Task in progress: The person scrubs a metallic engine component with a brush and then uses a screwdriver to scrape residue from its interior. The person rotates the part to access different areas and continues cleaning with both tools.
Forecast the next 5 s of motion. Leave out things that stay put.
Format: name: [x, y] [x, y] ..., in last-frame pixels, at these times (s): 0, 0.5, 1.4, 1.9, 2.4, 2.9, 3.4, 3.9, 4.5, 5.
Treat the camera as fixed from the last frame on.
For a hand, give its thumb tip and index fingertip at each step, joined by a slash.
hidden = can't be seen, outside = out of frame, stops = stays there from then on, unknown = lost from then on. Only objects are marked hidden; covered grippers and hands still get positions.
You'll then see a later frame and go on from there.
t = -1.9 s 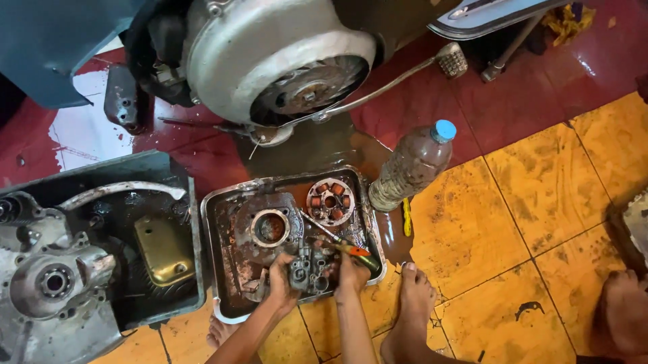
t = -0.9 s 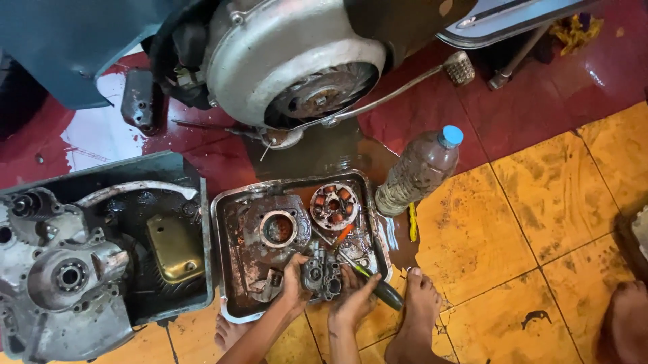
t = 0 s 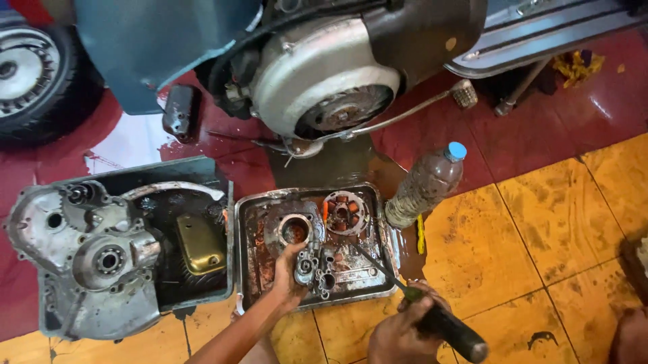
grey metal carburetor: [315, 269] [276, 192] [296, 256] [306, 254] [306, 252] [306, 252] [306, 253] [306, 252] [306, 253] [310, 259]
large green-handled screwdriver: [417, 297] [482, 216] [470, 228] [474, 243] [457, 258] [448, 262] [444, 266] [440, 271] [435, 269] [406, 247]
left hand: [301, 244]/[319, 247] [269, 158]/[286, 165] [281, 250]/[290, 242] [292, 246]/[299, 242] [292, 248]/[297, 238] [290, 246]/[297, 237] [291, 247]/[297, 238] [290, 247]/[297, 239] [290, 248]/[297, 239] [291, 252]/[302, 244]
right hand: [431, 298]/[430, 293] [524, 187]/[511, 190] [515, 166]/[524, 176] [511, 183]/[512, 211] [483, 204]/[512, 189] [474, 209]/[506, 193] [469, 215]/[500, 200] [469, 222]/[504, 204] [460, 219]/[497, 206] [426, 204]/[463, 164]

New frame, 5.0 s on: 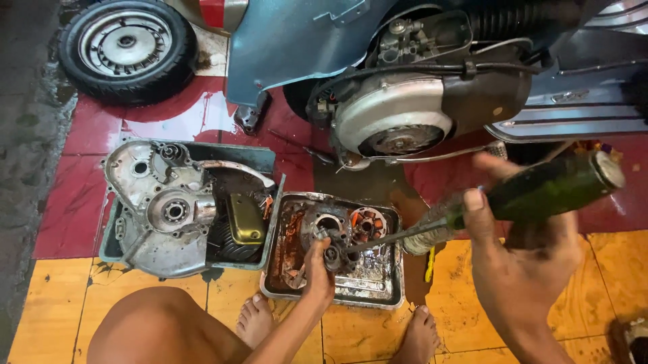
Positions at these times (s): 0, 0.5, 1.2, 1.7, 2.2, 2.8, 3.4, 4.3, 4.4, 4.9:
large green-handled screwdriver: [466, 212] [475, 205] [454, 189] [448, 176] [452, 175] [447, 170] [451, 168] [460, 175] stops
right hand: [481, 192]/[508, 175] [544, 172]/[523, 155] [471, 181]/[472, 129] [473, 163]/[461, 125] [460, 170]/[461, 133] [453, 179]/[450, 133] [458, 177]/[449, 150] [457, 181]/[462, 137] [476, 182]/[457, 145] [456, 182]/[456, 153]

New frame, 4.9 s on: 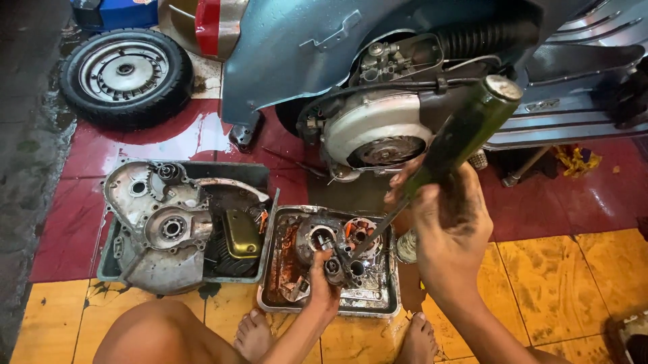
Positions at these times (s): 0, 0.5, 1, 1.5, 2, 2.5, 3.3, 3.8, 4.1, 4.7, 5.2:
large green-handled screwdriver: [422, 179] [433, 180] [428, 180] [428, 178] [434, 175] [437, 176] [441, 174] [437, 175] [440, 177] [468, 169] [474, 174]
right hand: [422, 184]/[423, 159] [432, 181]/[439, 141] [417, 183]/[430, 153] [427, 184]/[434, 137] [457, 177]/[452, 131] [450, 179]/[439, 137] [452, 176]/[449, 136] [433, 178]/[439, 133] [433, 178]/[436, 149] [465, 164]/[472, 138] [460, 171]/[470, 149]

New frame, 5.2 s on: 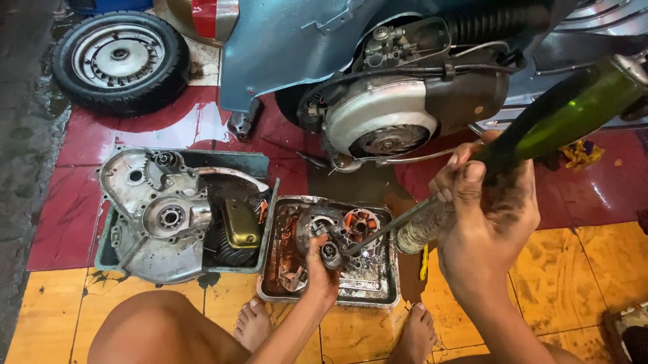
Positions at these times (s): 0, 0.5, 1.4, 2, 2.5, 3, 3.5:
large green-handled screwdriver: [484, 164] [482, 163] [485, 164] [484, 168] [447, 169] [438, 167] [445, 165]
right hand: [470, 160]/[481, 137] [467, 159]/[479, 137] [470, 157]/[482, 136] [460, 160]/[484, 136] [421, 163]/[445, 148] [423, 172]/[433, 154] [419, 170]/[465, 139]

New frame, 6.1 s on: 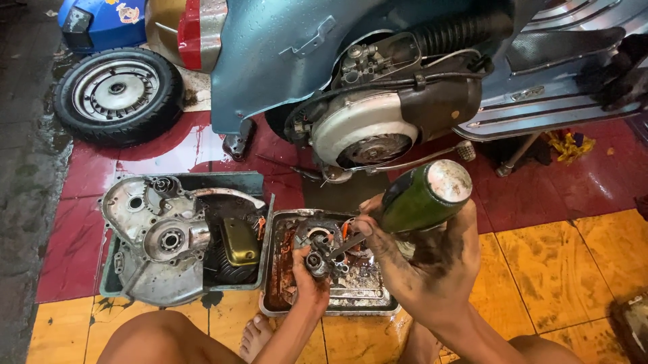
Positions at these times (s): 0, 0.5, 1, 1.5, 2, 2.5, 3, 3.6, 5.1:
grey metal carburetor: [321, 260] [322, 259] [322, 257] [322, 258] [322, 257] [323, 259] [323, 262] [323, 261] [330, 273]
large green-handled screwdriver: [390, 212] [394, 216] [390, 214] [390, 215] [390, 215] [403, 207] [399, 207] [416, 182] [411, 227]
left hand: [309, 248]/[313, 245] [309, 248]/[314, 244] [309, 249]/[312, 247] [308, 248]/[312, 245] [308, 249]/[313, 248] [308, 249]/[314, 246] [311, 250]/[315, 249] [309, 250]/[317, 244] [312, 262]/[325, 260]
right hand: [365, 231]/[441, 195] [370, 227]/[450, 184] [366, 227]/[425, 191] [367, 225]/[453, 192] [369, 227]/[451, 190] [386, 213]/[479, 188] [380, 213]/[481, 190] [393, 187]/[419, 160] [411, 268]/[435, 252]

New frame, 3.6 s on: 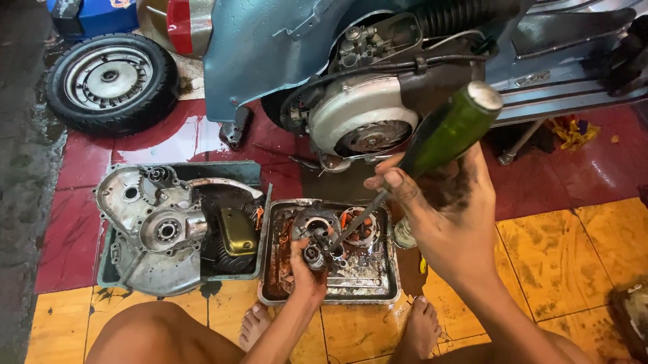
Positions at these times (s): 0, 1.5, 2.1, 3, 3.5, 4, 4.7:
grey metal carburetor: [320, 252] [327, 263] [327, 263] [329, 286] [315, 258] [310, 246] [295, 207]
large green-handled screwdriver: [410, 170] [407, 218] [360, 243] [345, 244] stops
left hand: [306, 240]/[314, 234] [310, 252]/[323, 250] [318, 249]/[325, 251] [314, 277]/[322, 276] [302, 243]/[311, 248] [295, 238]/[302, 244] [274, 191]/[287, 195]
right hand: [388, 176]/[416, 147] [408, 259]/[433, 243] [356, 265]/[364, 249] [349, 294]/[335, 273] [325, 266]/[328, 261] [320, 245]/[318, 245] [317, 205]/[314, 206]

